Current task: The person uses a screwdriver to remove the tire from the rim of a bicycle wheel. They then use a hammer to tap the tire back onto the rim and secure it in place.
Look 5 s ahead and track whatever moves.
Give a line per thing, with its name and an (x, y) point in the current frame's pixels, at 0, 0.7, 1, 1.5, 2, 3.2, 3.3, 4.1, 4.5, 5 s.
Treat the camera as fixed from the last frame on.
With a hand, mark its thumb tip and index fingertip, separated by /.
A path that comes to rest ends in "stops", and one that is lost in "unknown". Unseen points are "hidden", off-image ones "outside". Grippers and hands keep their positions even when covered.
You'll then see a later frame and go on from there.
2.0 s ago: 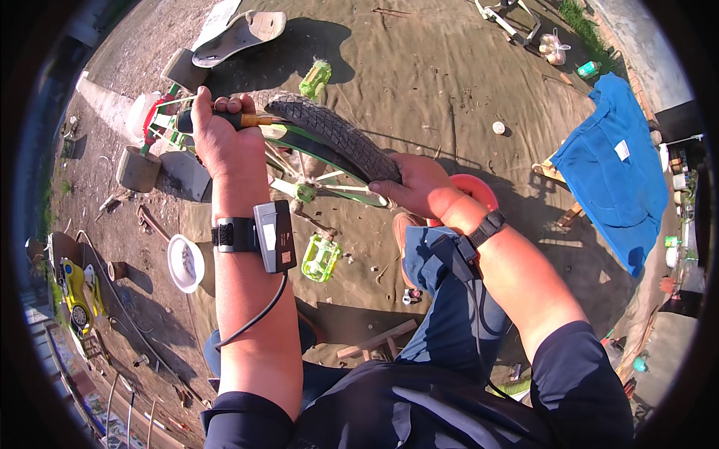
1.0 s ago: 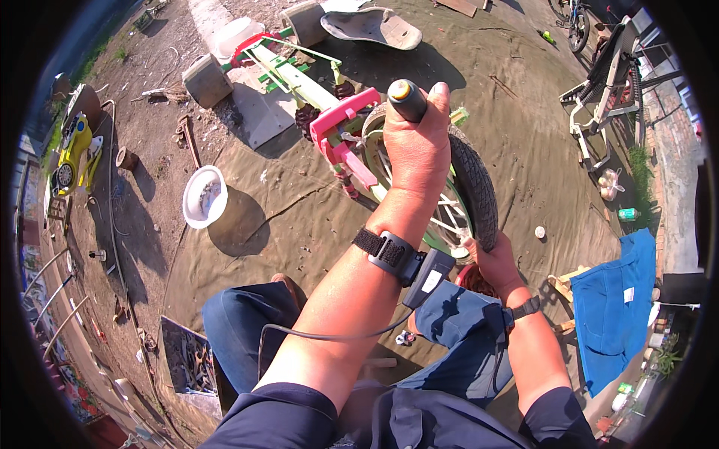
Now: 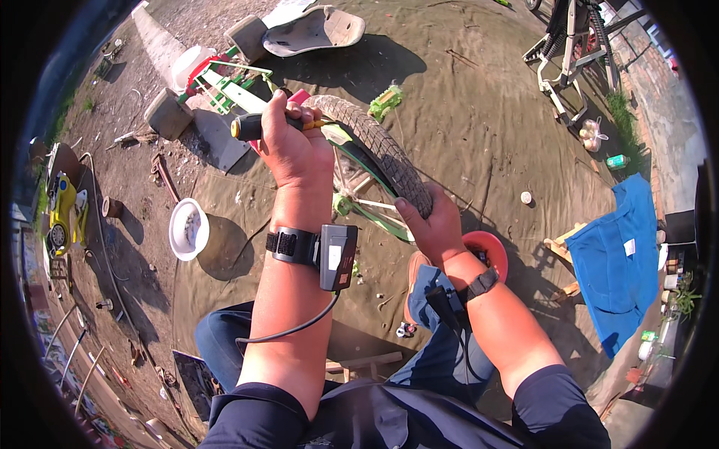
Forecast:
black and yellow screwdriver: (286, 125) (309, 146) (315, 141) (304, 125) (296, 149) (321, 135) (329, 139) (336, 177) (352, 167) (361, 168)
green and pink tricycle with spoked wheel and pedals: (343, 191) (345, 191) (346, 192) (341, 191) (357, 187) (330, 184) (334, 186) (332, 167) (336, 182) (330, 143)
left hand: (274, 95)/(282, 108) (309, 111)/(314, 125) (308, 115)/(308, 119) (317, 104)/(315, 119) (317, 116)/(317, 136) (285, 89)/(289, 104) (298, 95)/(298, 109) (314, 185)/(322, 164) (337, 179)/(321, 173) (339, 191)/(333, 180)

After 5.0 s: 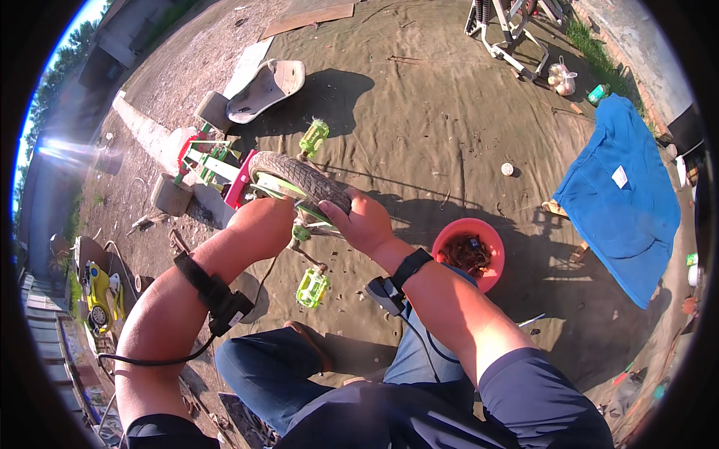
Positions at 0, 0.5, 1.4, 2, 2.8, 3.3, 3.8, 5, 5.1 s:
black and yellow screwdriver: (295, 203) (309, 212) (294, 245) (310, 144) (244, 187) (211, 260) (215, 263) (192, 279) (192, 278)
black rubber tire: (303, 177) (302, 172) (306, 169) (348, 181) (327, 158) (289, 163) (252, 163) (277, 155) (277, 154)
green and pink tricycle with spoked wheel and pedals: (264, 193) (261, 209) (270, 214) (288, 220) (283, 222) (282, 222) (273, 218) (284, 215) (285, 214)
left hand: (281, 227)/(277, 219) (297, 236)/(291, 233) (292, 281)/(283, 246) (319, 153)/(301, 135) (216, 188)/(214, 186) (195, 274)/(197, 274) (199, 279)/(203, 278) (180, 302)/(184, 296) (180, 302)/(184, 296)
right hand: (321, 205)/(343, 203) (325, 198)/(347, 203) (336, 199)/(362, 194) (342, 194)/(363, 190) (370, 192)/(384, 186) (333, 175)/(343, 163) (279, 160)/(295, 149) (354, 171)/(365, 162) (355, 170)/(366, 161)

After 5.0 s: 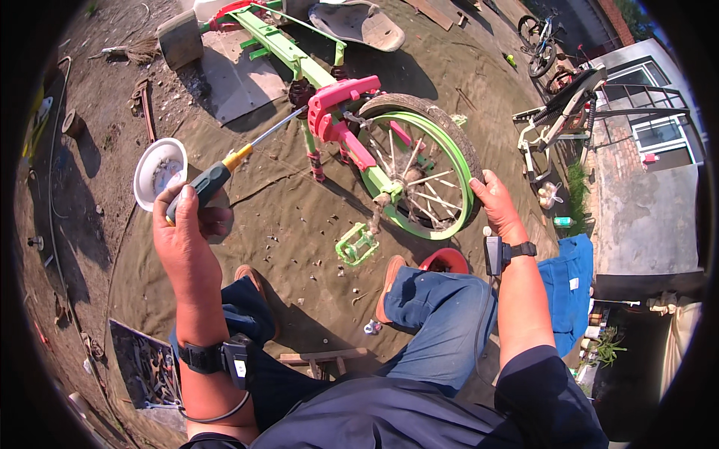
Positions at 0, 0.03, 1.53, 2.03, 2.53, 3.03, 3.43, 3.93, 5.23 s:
black and yellow screwdriver: (229, 164) (228, 163) (215, 181) (239, 195) (304, 267) (327, 283) (325, 278) (328, 279) (357, 241)
black rubber tire: (436, 116) (436, 114) (434, 114) (451, 129) stops
left hand: (184, 189)/(188, 182) (183, 190)/(187, 182) (171, 199)/(176, 189) (207, 206)/(198, 195) (292, 263)/(278, 239) (311, 292)/(304, 271) (312, 291)/(304, 270) (315, 296)/(304, 277) (325, 285)/(315, 266)
right hand: (471, 178)/(467, 174) (471, 178)/(468, 174) (465, 162)/(470, 151) (481, 174)/(489, 161) (398, 229)/(400, 221) (403, 189)/(398, 191) (415, 198)/(412, 205) (391, 240)/(395, 230) (368, 221)/(375, 221)

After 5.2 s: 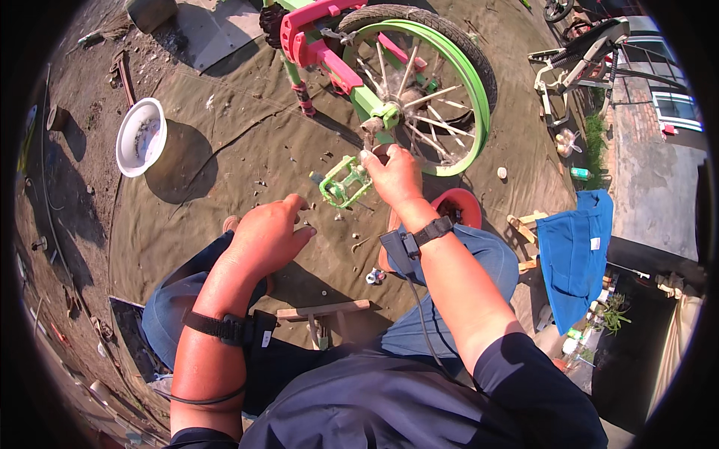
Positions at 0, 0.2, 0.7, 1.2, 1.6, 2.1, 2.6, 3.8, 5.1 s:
right hand: (362, 155)/(372, 156) (359, 159)/(356, 161) (388, 171)/(382, 173) (382, 178)/(377, 178) (330, 149)/(331, 151) (355, 175)/(353, 175) (356, 176)/(354, 176) (343, 166)/(341, 169) (400, 190)/(407, 184)

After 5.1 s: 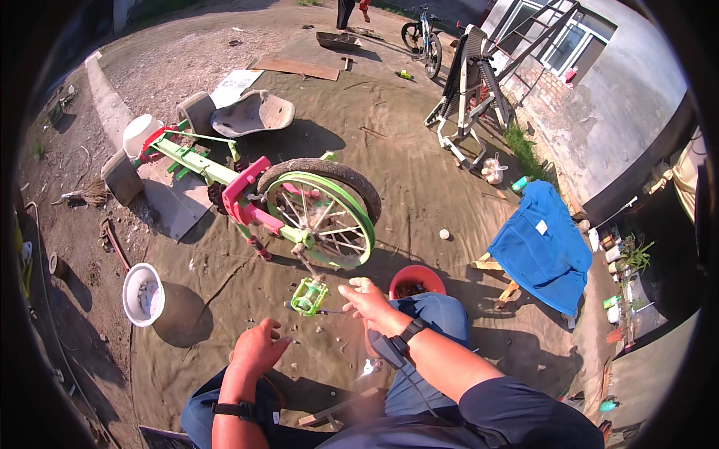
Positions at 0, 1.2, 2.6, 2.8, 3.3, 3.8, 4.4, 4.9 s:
red plastic basin of scraps: (417, 287) (417, 287) (417, 287) (417, 287) (417, 287) (416, 296) (445, 285) (468, 306)
left hand: (289, 343)/(275, 329) (312, 386)/(297, 372) (309, 390)/(295, 380) (305, 395)/(293, 386) (307, 393)/(296, 387) (312, 390)/(302, 385) stops
right hand: (340, 286)/(350, 281) (410, 257)/(407, 255) (496, 244)/(490, 244) (488, 271)/(486, 272) (434, 322)/(434, 326) (419, 321)/(415, 322) (444, 307)/(441, 309) (459, 326)/(454, 328)

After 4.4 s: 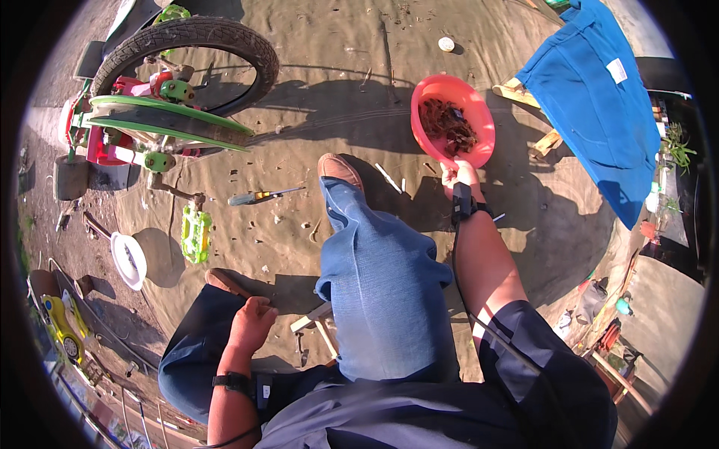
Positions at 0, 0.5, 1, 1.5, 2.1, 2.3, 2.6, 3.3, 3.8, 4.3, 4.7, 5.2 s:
red plastic basin of scraps: (452, 122) (490, 153) (485, 162) (485, 162) hidden hidden hidden hidden hidden hidden hidden hidden
left hand: (274, 312)/(266, 304) (271, 311)/(264, 303) (265, 309)/(259, 300) (227, 312)/(222, 300) (237, 330)/(243, 327) (234, 337)/(240, 337) (231, 339)/(236, 338) (142, 360)/(137, 350) (181, 389)/(180, 383) (184, 381)/(181, 375) (205, 371)/(204, 365) (268, 365)/(269, 361)
right hand: (453, 154)/(450, 156) (477, 180)/(471, 181) (470, 166)/(461, 169) (566, 15)/(533, 4) (130, 188)/(138, 167) (136, 212)/(141, 194) (138, 217)/(142, 199) (151, 220)/(156, 200) (178, 216)/(185, 202) (214, 193)/(226, 182) (231, 177)/(239, 164) (226, 167)/(235, 154)

